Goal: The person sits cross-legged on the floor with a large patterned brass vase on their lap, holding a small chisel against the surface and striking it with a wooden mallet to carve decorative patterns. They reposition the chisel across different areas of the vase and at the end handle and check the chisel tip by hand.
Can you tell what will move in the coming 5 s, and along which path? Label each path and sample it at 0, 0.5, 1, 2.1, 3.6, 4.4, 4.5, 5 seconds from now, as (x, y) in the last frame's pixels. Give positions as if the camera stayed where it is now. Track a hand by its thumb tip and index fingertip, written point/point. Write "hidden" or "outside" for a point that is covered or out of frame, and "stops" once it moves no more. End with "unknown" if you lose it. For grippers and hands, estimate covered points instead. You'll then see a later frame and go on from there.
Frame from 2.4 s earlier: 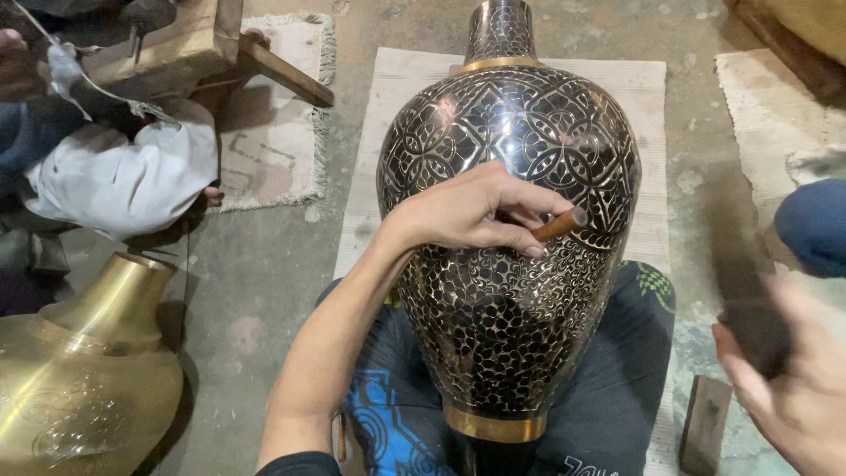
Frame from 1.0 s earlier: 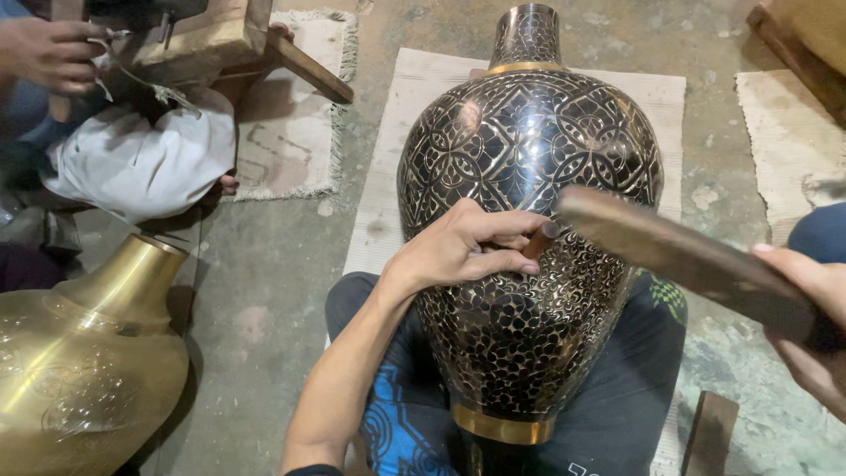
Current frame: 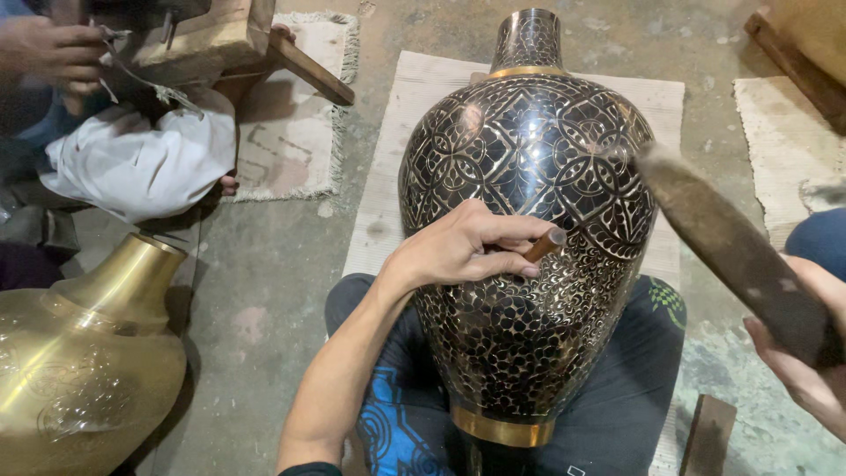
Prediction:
small wooden-handled chisel: (543, 246) (545, 245) (543, 247) (561, 249) (506, 226) (510, 228) stops
flat wooden mallet stick: (738, 258) (702, 283) (684, 289) (755, 294) (649, 196) (659, 192) (660, 191) (658, 203)
left hand: (530, 272)/(559, 234) (532, 270)/(560, 234) (531, 270)/(564, 233) (541, 271)/(575, 238) (524, 244)/(516, 219) (526, 247)/(512, 210) (526, 245)/(516, 217) (530, 245)/(524, 223)
right hand: (759, 322)/(760, 272) (777, 349)/(773, 279) (766, 341)/(766, 277) (743, 343)/(759, 283) (784, 229)/(722, 151) (797, 225)/(731, 156) (794, 235)/(728, 159) (792, 228)/(722, 164)

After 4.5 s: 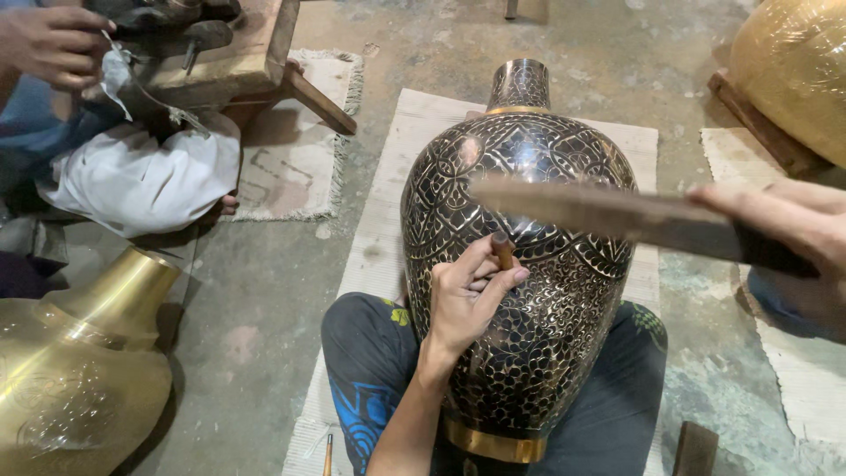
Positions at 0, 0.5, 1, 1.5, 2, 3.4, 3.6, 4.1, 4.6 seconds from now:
small wooden-handled chisel: (504, 253) (506, 256) (507, 258) (503, 248) (494, 246) (551, 248) (560, 256) (564, 258) (567, 269)
flat wooden mallet stick: (641, 222) (639, 233) (644, 236) (638, 222) (638, 220) (725, 320) (728, 333) (753, 338) (740, 332)
left hand: (518, 269)/(510, 242) (522, 268)/(517, 248) (519, 271)/(517, 243) (516, 269)/(512, 240) (511, 263)/(505, 242) (548, 276)/(564, 244) (553, 284)/(580, 245) (547, 283)/(581, 250) (550, 293)/(587, 262)
right hand: (761, 265)/(700, 195) (760, 259)/(696, 199) (778, 260)/(709, 194) (766, 248)/(716, 188) (765, 245)/(703, 193) (678, 381)/(692, 378) (672, 379)/(685, 378) (687, 363)/(713, 356) (696, 361)/(730, 347)

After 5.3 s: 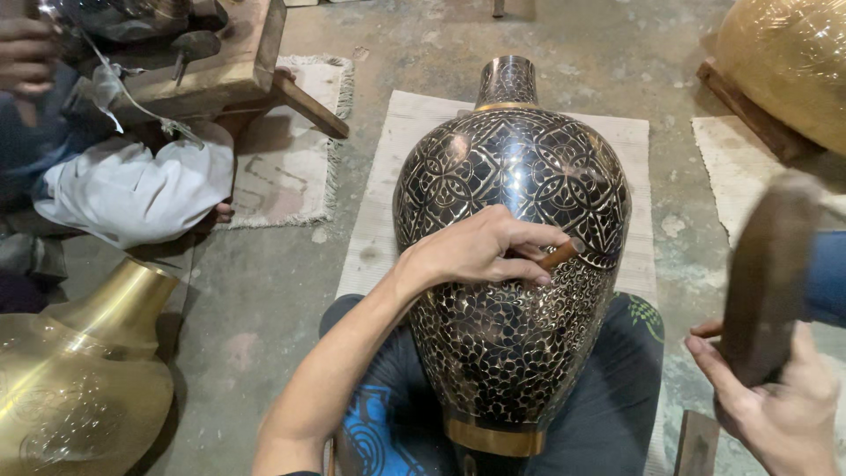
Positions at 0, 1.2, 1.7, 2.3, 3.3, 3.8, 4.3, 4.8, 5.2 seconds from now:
small wooden-handled chisel: (559, 255) (566, 256) (564, 258) (566, 256) (481, 209) (404, 269) (545, 319) (576, 339) (581, 348)
flat wooden mallet stick: (767, 284) (690, 298) (673, 300) (675, 295) (706, 312) (691, 371) (654, 372) (657, 383) (675, 411)
left hand: (548, 284)/(572, 247) (556, 285)/(586, 243) (556, 285)/(586, 245) (556, 285)/(583, 247) (495, 236)/(500, 206) (426, 285)/(414, 259) (544, 344)/(558, 309) (555, 360)/(595, 323) (562, 366)/(605, 330)
right hand: (698, 345)/(729, 323) (710, 346)/(729, 295) (719, 355)/(716, 298) (711, 348)/(709, 295) (716, 378)/(741, 324) (640, 404)/(663, 388) (636, 426)/(673, 378) (654, 452)/(684, 397) outside/(727, 417)

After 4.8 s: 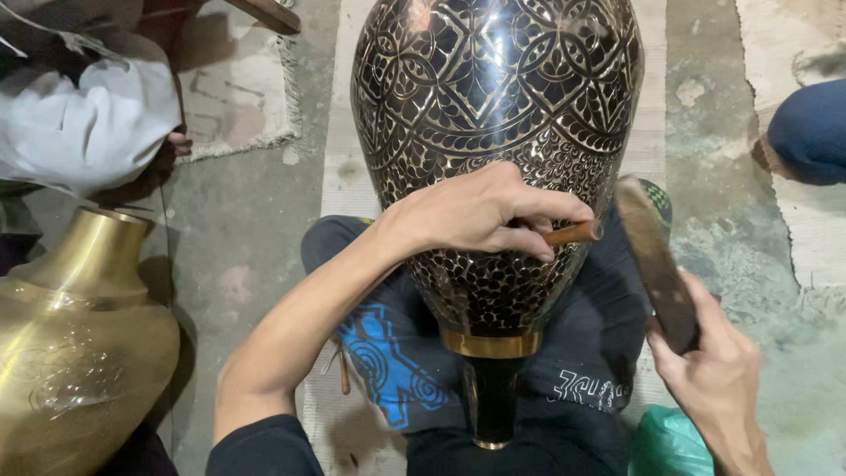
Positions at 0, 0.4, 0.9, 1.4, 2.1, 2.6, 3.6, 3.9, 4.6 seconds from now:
small wooden-handled chisel: (571, 234) (575, 243) (585, 243) (584, 241) (578, 231) (573, 206) (561, 199) stops
flat wooden mallet stick: (658, 267) (675, 292) (785, 299) (720, 300) (681, 283) (698, 261) (656, 230) (743, 229) (750, 213)
left hand: (549, 258)/(592, 214) (556, 263)/(602, 220) (559, 264)/(609, 228) (563, 262)/(612, 227) (558, 253)/(599, 220) (560, 236)/(597, 191) (553, 229)/(575, 190) (556, 228)/(578, 187) (556, 228)/(582, 185)
right hand: (652, 331)/(685, 277) (695, 349)/(728, 292) (711, 341)/(752, 315) (720, 345)/(767, 313) (702, 347)/(713, 280) (680, 314)/(725, 254) (695, 300)/(697, 222) (732, 267)/(776, 206) (729, 268)/(778, 193)

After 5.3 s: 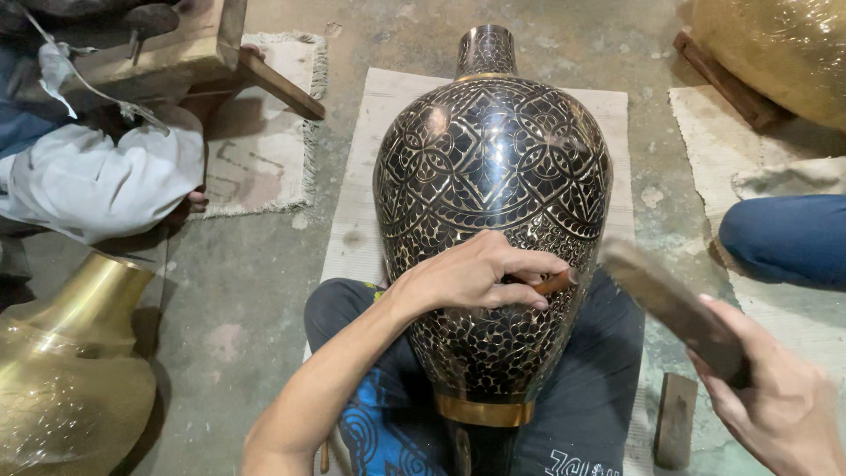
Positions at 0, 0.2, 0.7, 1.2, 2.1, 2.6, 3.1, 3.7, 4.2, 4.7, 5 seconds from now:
small wooden-handled chisel: (554, 283) (554, 281) (555, 279) (548, 268) (549, 282) (542, 274) (546, 269) stops
flat wooden mallet stick: (677, 312) (658, 314) (694, 309) (665, 311) (648, 327) (644, 303) (710, 288) (738, 289) (689, 307) (751, 269) (688, 293)
left hand: (543, 307)/(566, 273) (545, 306)/(568, 269) (544, 303)/(573, 268) (546, 295)/(567, 256) (543, 313)/(555, 282) (541, 298)/(553, 257) (542, 302)/(551, 257) (542, 301)/(556, 257) (542, 301)/(554, 257) (544, 295)/(561, 251) (540, 295)/(553, 250)
right hand: (694, 360)/(714, 294) (699, 370)/(699, 305) (706, 366)/(724, 294) (699, 364)/(700, 298) (711, 400)/(699, 333) (709, 359)/(688, 290) (758, 346)/(765, 288) (774, 344)/(761, 291) (767, 341)/(758, 293) (760, 335)/(759, 289) (750, 324)/(758, 276)

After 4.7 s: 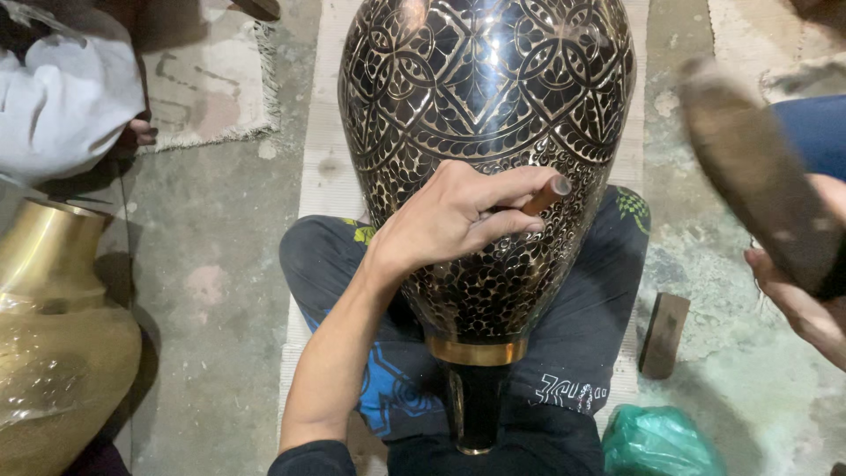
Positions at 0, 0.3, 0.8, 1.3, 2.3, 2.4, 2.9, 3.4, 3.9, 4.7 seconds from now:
small wooden-handled chisel: (546, 196) (541, 194) (534, 188) (495, 185) (492, 196) (488, 210) (494, 197) (495, 199) (472, 192) (476, 201)
flat wooden mallet stick: (764, 182) (693, 212) (816, 111) (715, 171) (639, 161) (655, 178) (650, 159) (655, 167) (660, 141) (648, 173)
left hand: (539, 224)/(560, 174) (535, 224)/(552, 172) (534, 218)/(542, 163) (515, 200)/(501, 161) (516, 203)/(493, 181) (513, 204)/(495, 185) (517, 206)/(493, 172) (518, 203)/(499, 183) (499, 196)/(477, 171) (500, 200)/(481, 169)
right hand: (761, 252)/(770, 205) (755, 242)/(773, 191) (775, 224)/(784, 184) (760, 229)/(780, 158) (753, 136)/(739, 136) (757, 127)/(742, 136) (759, 127)/(746, 146) (756, 129)/(744, 142) (783, 154)/(748, 100) (787, 157)/(752, 96)

